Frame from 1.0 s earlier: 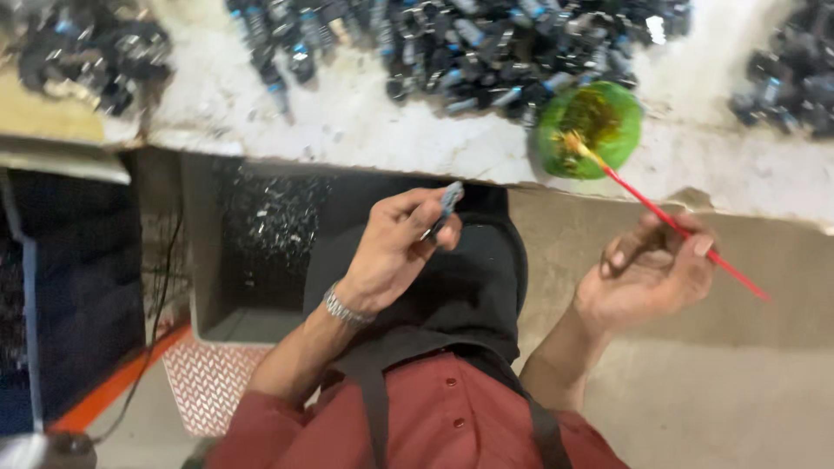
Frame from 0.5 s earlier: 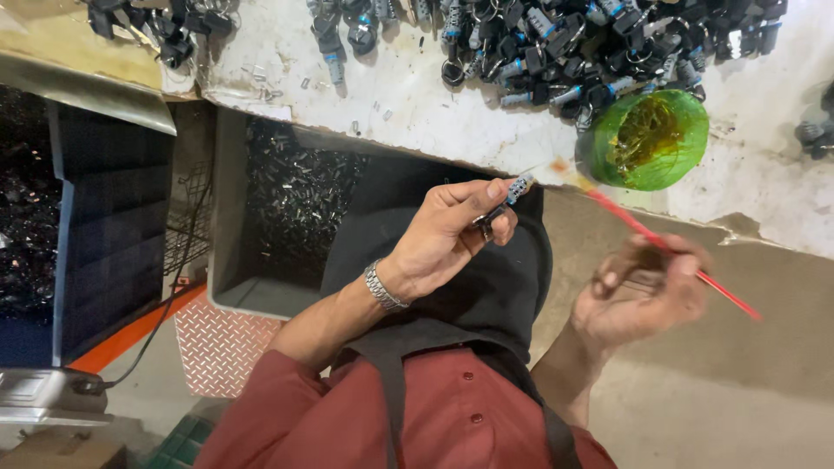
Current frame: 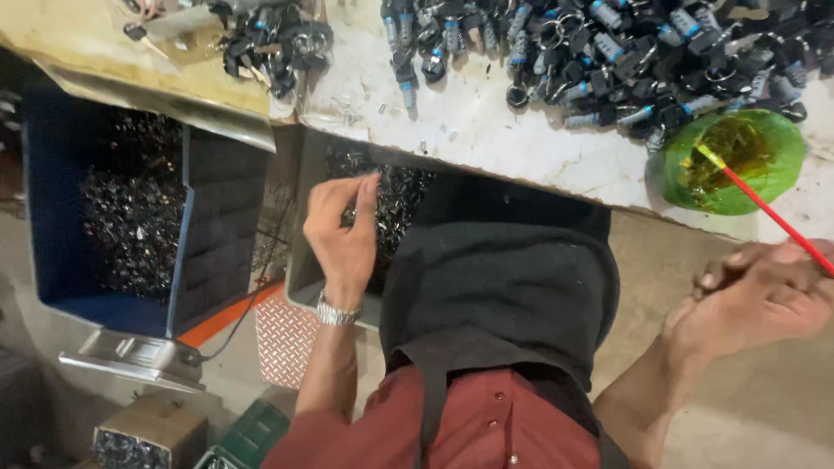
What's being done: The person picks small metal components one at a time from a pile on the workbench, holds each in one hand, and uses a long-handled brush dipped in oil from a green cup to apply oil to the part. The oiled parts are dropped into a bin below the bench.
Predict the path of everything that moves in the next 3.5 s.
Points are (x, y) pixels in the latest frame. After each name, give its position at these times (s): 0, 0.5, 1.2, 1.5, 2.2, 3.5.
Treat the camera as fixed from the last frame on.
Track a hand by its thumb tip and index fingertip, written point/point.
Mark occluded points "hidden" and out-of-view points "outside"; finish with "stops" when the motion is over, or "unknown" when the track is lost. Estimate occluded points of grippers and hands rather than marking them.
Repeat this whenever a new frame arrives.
long red-handled brush: (786, 227) (833, 252) stops
grey and blue lock cylinder with black key: (405, 81) (399, 117) (502, 182) (514, 178) (511, 176) (550, 221)
left hand: (387, 176)/(381, 168) (402, 126)/(385, 114) (501, 195)/(510, 162) (513, 197)/(512, 161) (512, 194)/(507, 159) (540, 243)/(533, 212)
right hand: (782, 247)/(771, 243) (534, 170)/(557, 128) (564, 162)/(561, 152) (559, 163)/(559, 145) (551, 178)/(565, 152) (569, 216)/(576, 213)

